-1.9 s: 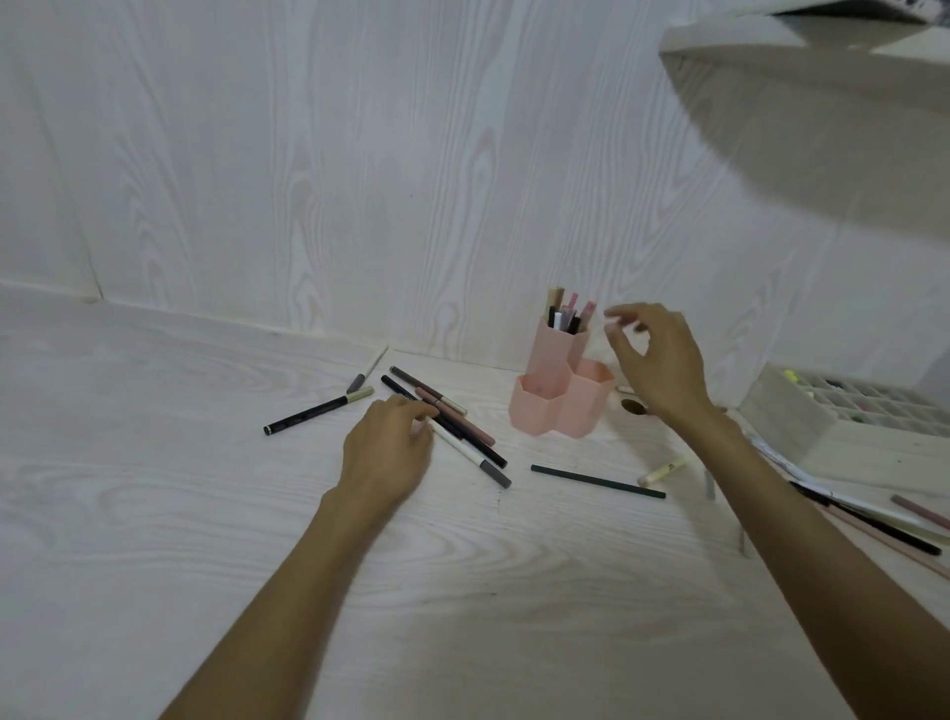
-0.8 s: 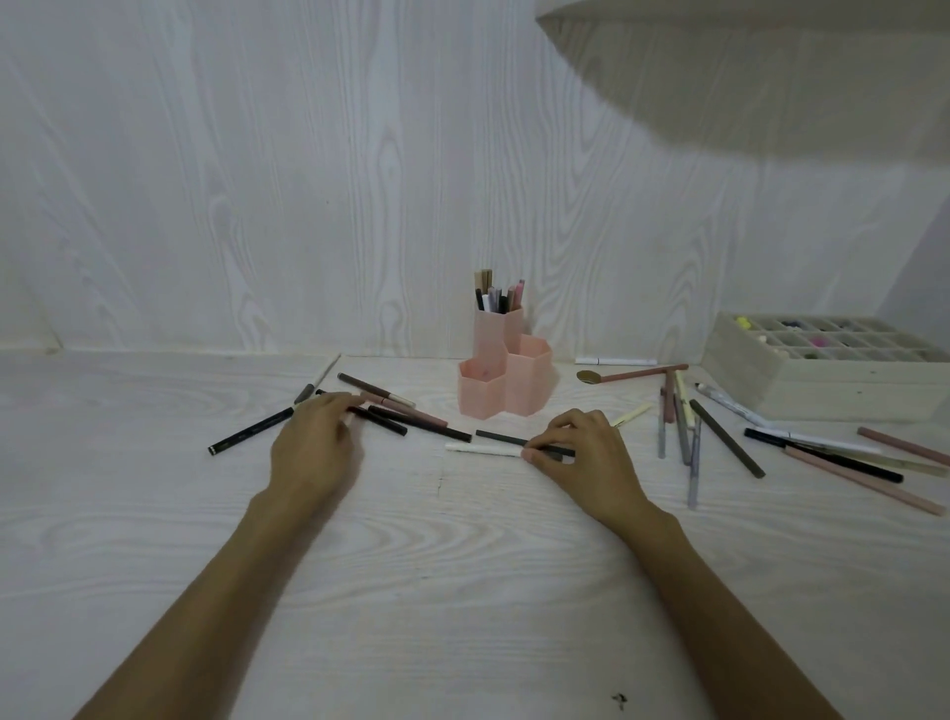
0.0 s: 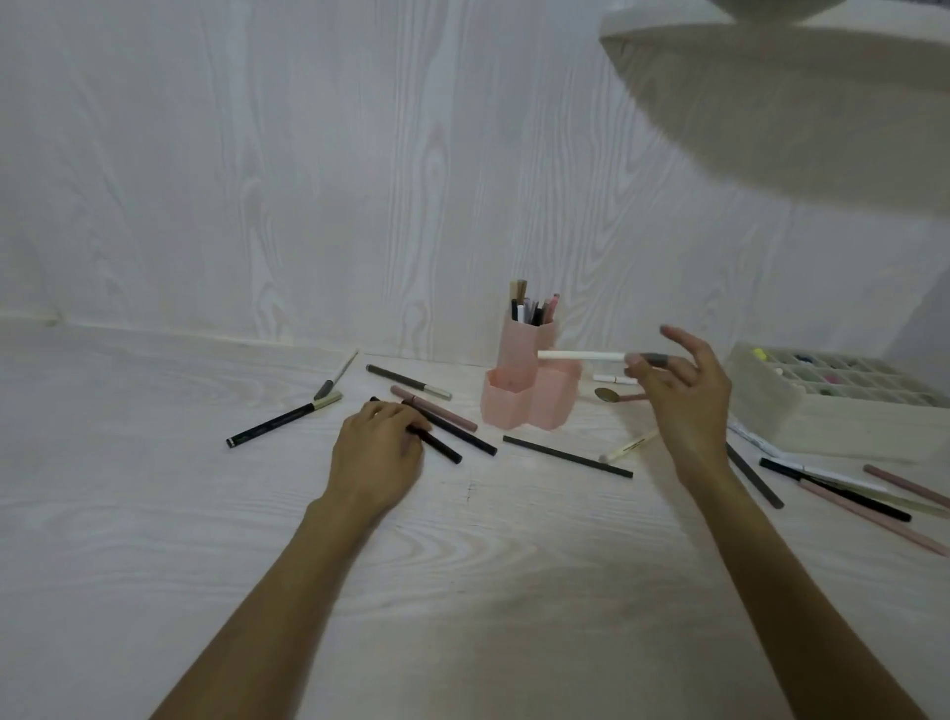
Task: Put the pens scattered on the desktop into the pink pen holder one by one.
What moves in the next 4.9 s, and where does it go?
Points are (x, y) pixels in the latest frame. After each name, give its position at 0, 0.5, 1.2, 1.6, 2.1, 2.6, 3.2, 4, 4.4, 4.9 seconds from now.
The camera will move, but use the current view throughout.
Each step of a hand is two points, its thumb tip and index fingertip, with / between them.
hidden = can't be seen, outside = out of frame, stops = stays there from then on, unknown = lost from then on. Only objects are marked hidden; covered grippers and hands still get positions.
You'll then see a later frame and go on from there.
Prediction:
white pen with gray cap: (601, 356) (589, 295) (542, 345) (568, 350) stops
black pen: (420, 432) (440, 441) (448, 445) (453, 451) (437, 349) (493, 345) (505, 319) (545, 341) stops
black pen: (453, 429) (453, 429) (453, 429) (453, 429) (451, 435) (507, 424) (547, 418) (550, 417) (555, 422) (607, 328)
dusty pink pen: (435, 408) (435, 408) (435, 408) (435, 408) (435, 408) (435, 408) (435, 408) (435, 408) (416, 455) (410, 436)
left hand: (415, 432)/(430, 421) (423, 431)/(437, 415) (428, 443)/(447, 416) (453, 445)/(458, 435) (443, 340)/(425, 330) (505, 344)/(487, 305) (502, 293)/(482, 277) (527, 322)/(524, 280) (425, 446)/(395, 406) (393, 436)/(400, 426)
right hand: (633, 356)/(659, 325) (617, 277)/(628, 254) (555, 344)/(553, 321) (568, 423)/(584, 389) (488, 447)/(488, 431) (554, 421)/(548, 418) (595, 405)/(588, 405) (608, 403)/(598, 402) (617, 403)/(604, 394) (632, 308)/(663, 283)

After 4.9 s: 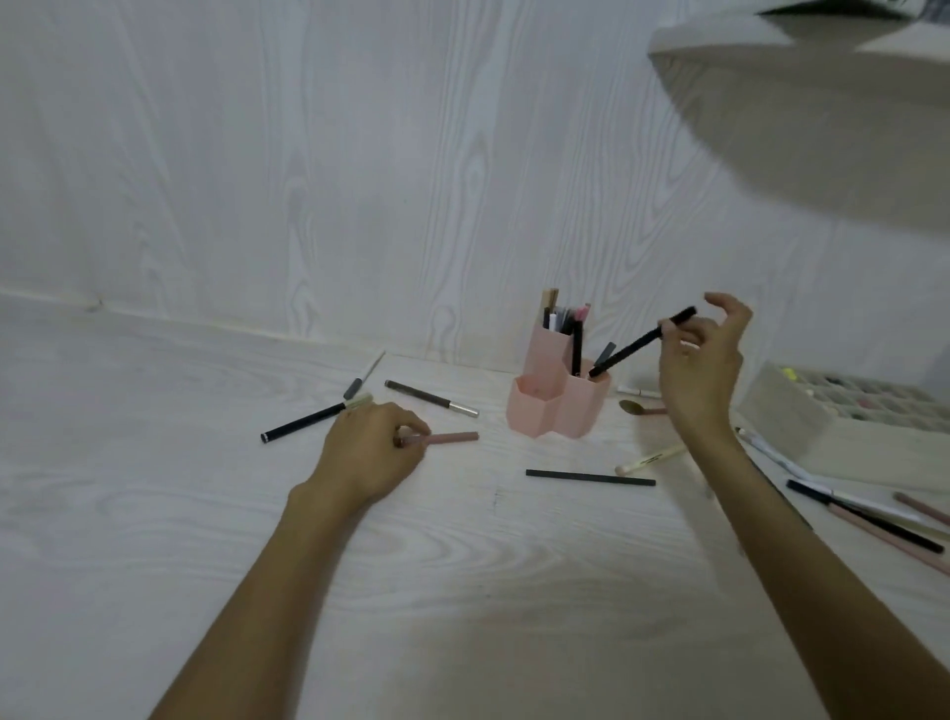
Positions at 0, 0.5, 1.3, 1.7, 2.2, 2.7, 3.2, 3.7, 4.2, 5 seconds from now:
black pen: (643, 341) (587, 353) stops
dusty pink pen: (439, 438) (403, 423) (344, 381) (436, 348) (537, 363) (527, 364) stops
brown pen with silver cap: (432, 398) (432, 398) (423, 401) (489, 468) (521, 471) (509, 461) (551, 434) (625, 330) (590, 347) (589, 356)
black pen with gold cap: (316, 417) (316, 417) (316, 417) (316, 417) (316, 417) (316, 417) (366, 419) (449, 439) (452, 430) (528, 448)
left hand: (423, 437)/(429, 428) (397, 448)/(385, 426) (328, 362)/(330, 362) (416, 327)/(381, 304) (543, 358)/(529, 328) (408, 389)/(418, 368) (353, 423)/(347, 415) (442, 430)/(452, 422) (443, 426)/(453, 419) (528, 458)/(537, 446)
right hand: (669, 322)/(702, 299) (597, 335)/(600, 323) (463, 411)/(433, 393) (519, 477)/(491, 453) (526, 481)/(527, 471) (525, 483)/(537, 479) (577, 427)/(584, 416) (652, 300)/(670, 293) (601, 333)/(596, 338) (540, 421)/(559, 391)

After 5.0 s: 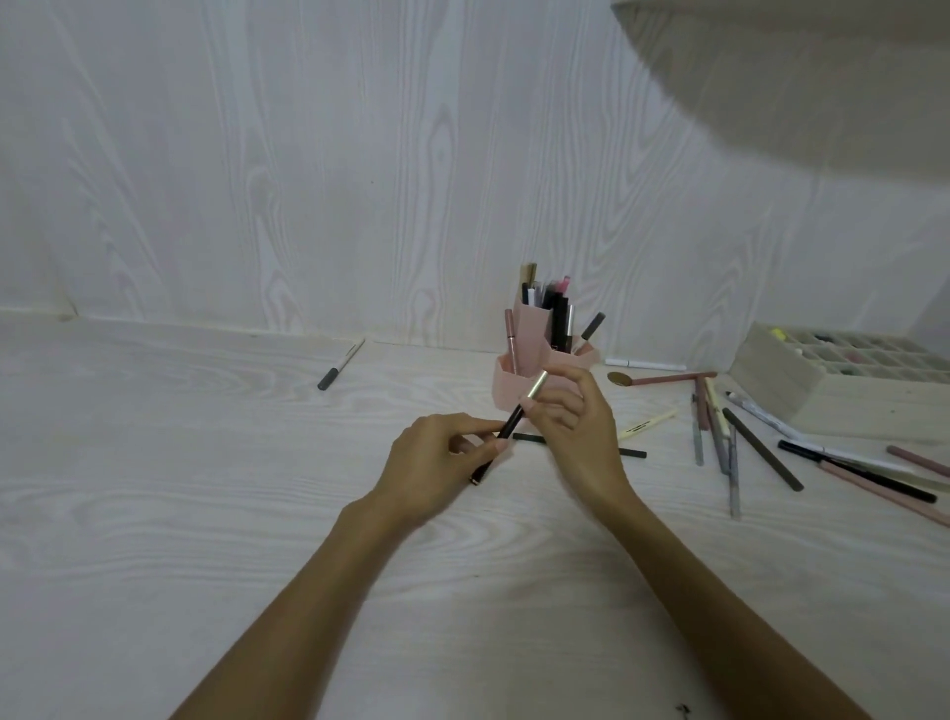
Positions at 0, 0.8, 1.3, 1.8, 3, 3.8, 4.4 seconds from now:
black pen with gold cap: (509, 426) (590, 431) (591, 433) (587, 433) (580, 335) stops
slim white pen with gray cap: (341, 364) (372, 331) (517, 347) stops
thin dark gray pencil: (564, 444) (564, 444) (564, 444) (564, 444) (559, 447) (550, 421) (556, 237)
cream pen: (644, 426) (644, 426) (644, 426) (644, 426) (644, 426) (608, 435) (598, 439)
left hand: (511, 437)/(519, 425) (381, 303)/(372, 304) (520, 321)/(510, 317) (480, 350)/(499, 300) (537, 446)/(522, 428) (498, 391)/(502, 385) (553, 184)/(543, 174)
right hand: (521, 398)/(539, 368) (609, 406)/(627, 390) (607, 407)/(628, 390) (608, 406)/(626, 390) (584, 310)/(587, 301) (618, 441)/(602, 426) (616, 442)/(599, 430)

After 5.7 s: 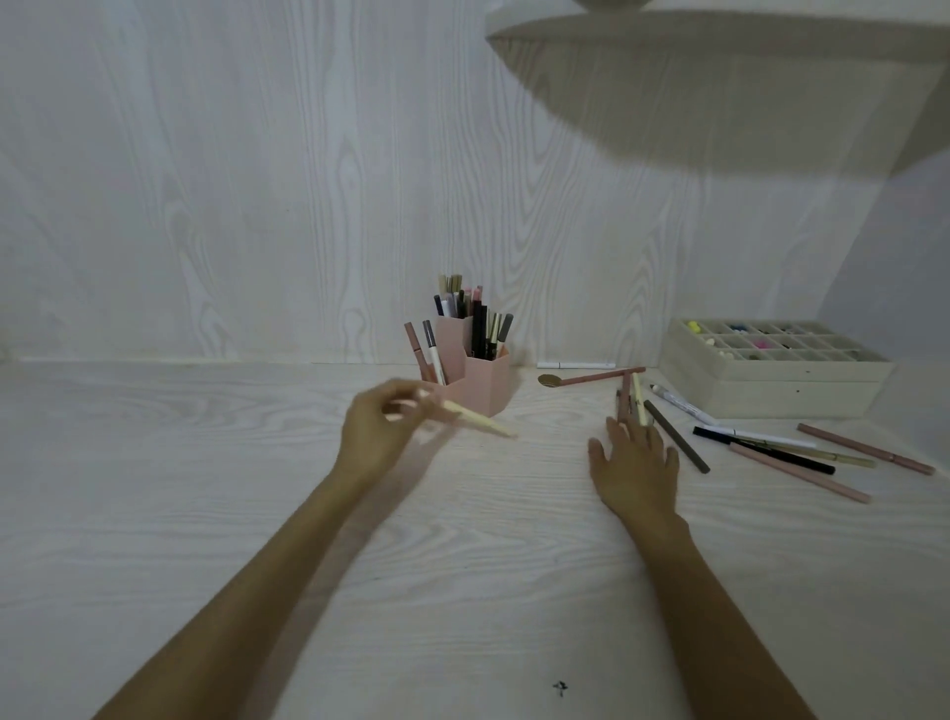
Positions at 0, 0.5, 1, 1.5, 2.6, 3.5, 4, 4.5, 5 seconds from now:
cream pen: (468, 414) (430, 342) (432, 352) stops
thin gray liner brush: hidden (568, 414) (547, 415) (547, 372) hidden hidden hidden hidden hidden
long silver pen: (642, 470) (642, 470) (642, 470) (642, 470) (642, 470) (611, 492) (571, 506) (406, 527) (434, 280)
dark olive pen: (677, 436) (677, 436) (677, 436) (677, 436) (677, 436) (677, 436) (677, 436) (629, 432) (551, 433)
left hand: (436, 399)/(439, 396) (428, 295)/(412, 289) (424, 329)/(406, 292) (476, 418)/(471, 376) (415, 435)/(411, 414) (520, 444)/(526, 449) (545, 462)/(529, 459) (477, 453)/(461, 434) (413, 229)/(394, 202)
right hand: (597, 439)/(612, 417) (585, 438)/(570, 419) (581, 432)/(571, 411) (577, 370)/(588, 351) (442, 262)/(466, 297) (591, 474)/(607, 445) (582, 458)/(583, 451) (638, 438)/(637, 432) (557, 433)/(552, 426)

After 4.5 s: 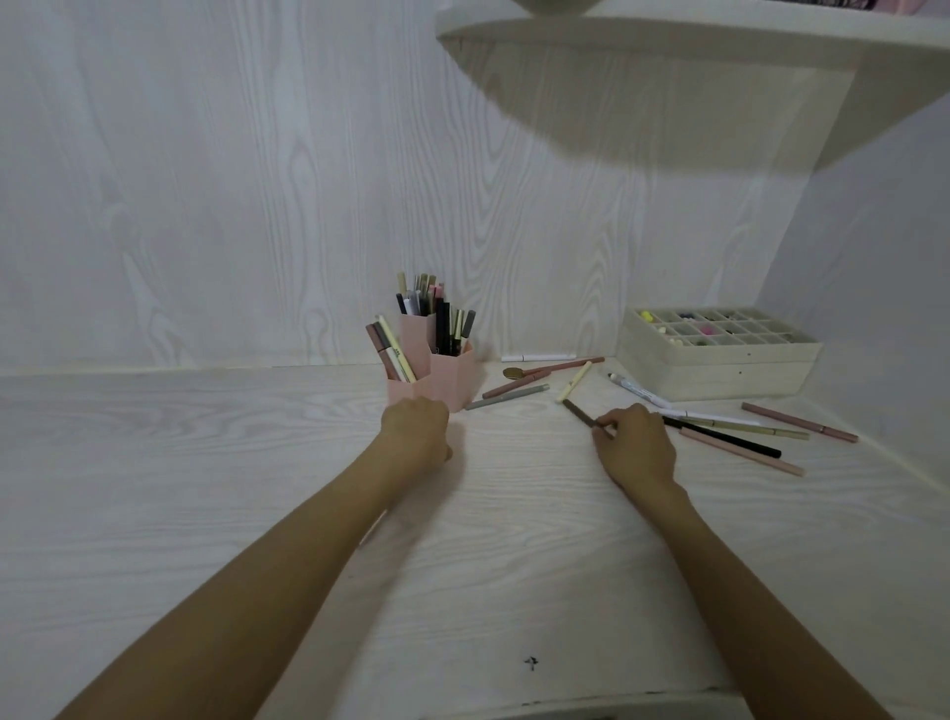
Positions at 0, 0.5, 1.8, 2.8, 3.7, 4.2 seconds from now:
long silver pen: (377, 524) (395, 278) (417, 294) (417, 294) hidden hidden
dark olive pen: (589, 419) (516, 422) (644, 378) (452, 296) hidden hidden
long black pen: (718, 436) (718, 436) (718, 436) (389, 432) (370, 431) (405, 438)
long light pink pen: (741, 451) (741, 451) (741, 451) (393, 440) (381, 441) (412, 448)
left hand: (445, 447)/(429, 430) (370, 228)/(350, 201) (610, 478)/(607, 445) (369, 446)/(375, 420) (348, 435)/(338, 404) (359, 440)/(360, 430)
right hand: (598, 423)/(598, 418) (522, 423)/(517, 417) (646, 387)/(641, 382) (463, 296)/(492, 237) (408, 408)/(406, 406) (446, 456)/(439, 438)

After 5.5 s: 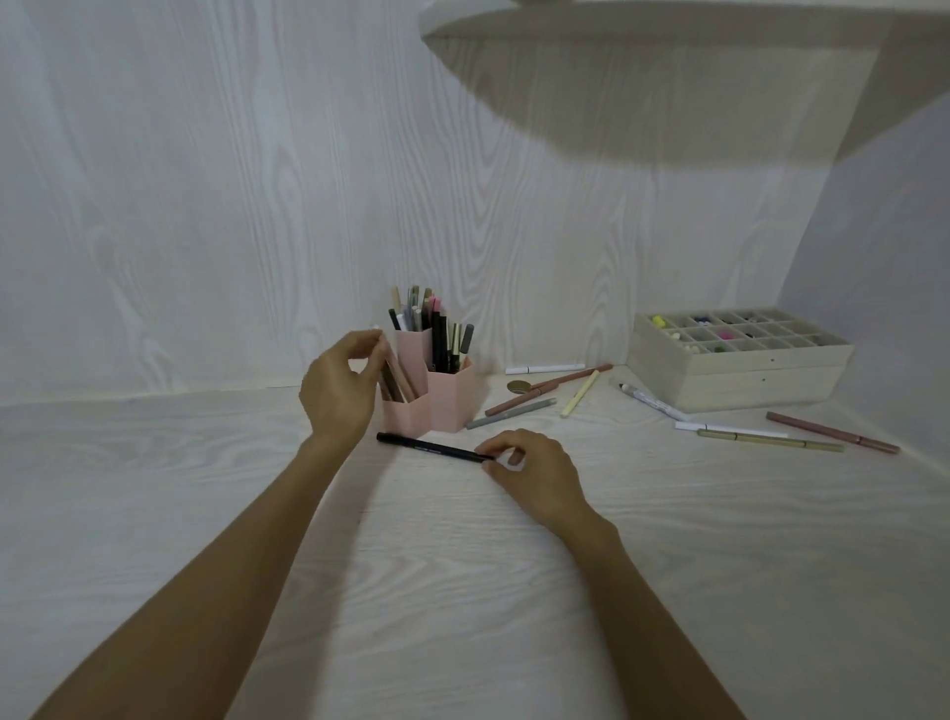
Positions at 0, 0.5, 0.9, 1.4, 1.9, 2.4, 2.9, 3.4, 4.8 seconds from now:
long black pen: (436, 448) (445, 434) (488, 305) (455, 343) stops
long white pen: (732, 430) (732, 430) (732, 430) (732, 430) (732, 430) (627, 449) (461, 474) (373, 475) (355, 472)
long beige pen: (770, 439) (770, 439) (770, 439) (770, 439) (770, 439) (662, 450) (470, 485) (483, 413) (413, 308)
left hand: (384, 339)/(380, 333) (358, 457)/(343, 435) (371, 468)/(371, 447) (371, 466)/(375, 445) (475, 467)/(496, 452) (516, 425)/(511, 406) (421, 461)/(431, 464) (372, 482)/(371, 478) (346, 483)/(347, 483)
right hand: (484, 460)/(474, 451) (487, 429)/(485, 420) (517, 263)/(538, 257) (447, 332)/(443, 309) (748, 447)/(759, 411) (675, 450)/(647, 420) (492, 469)/(475, 428) (504, 410)/(491, 409) (477, 296)/(466, 279)

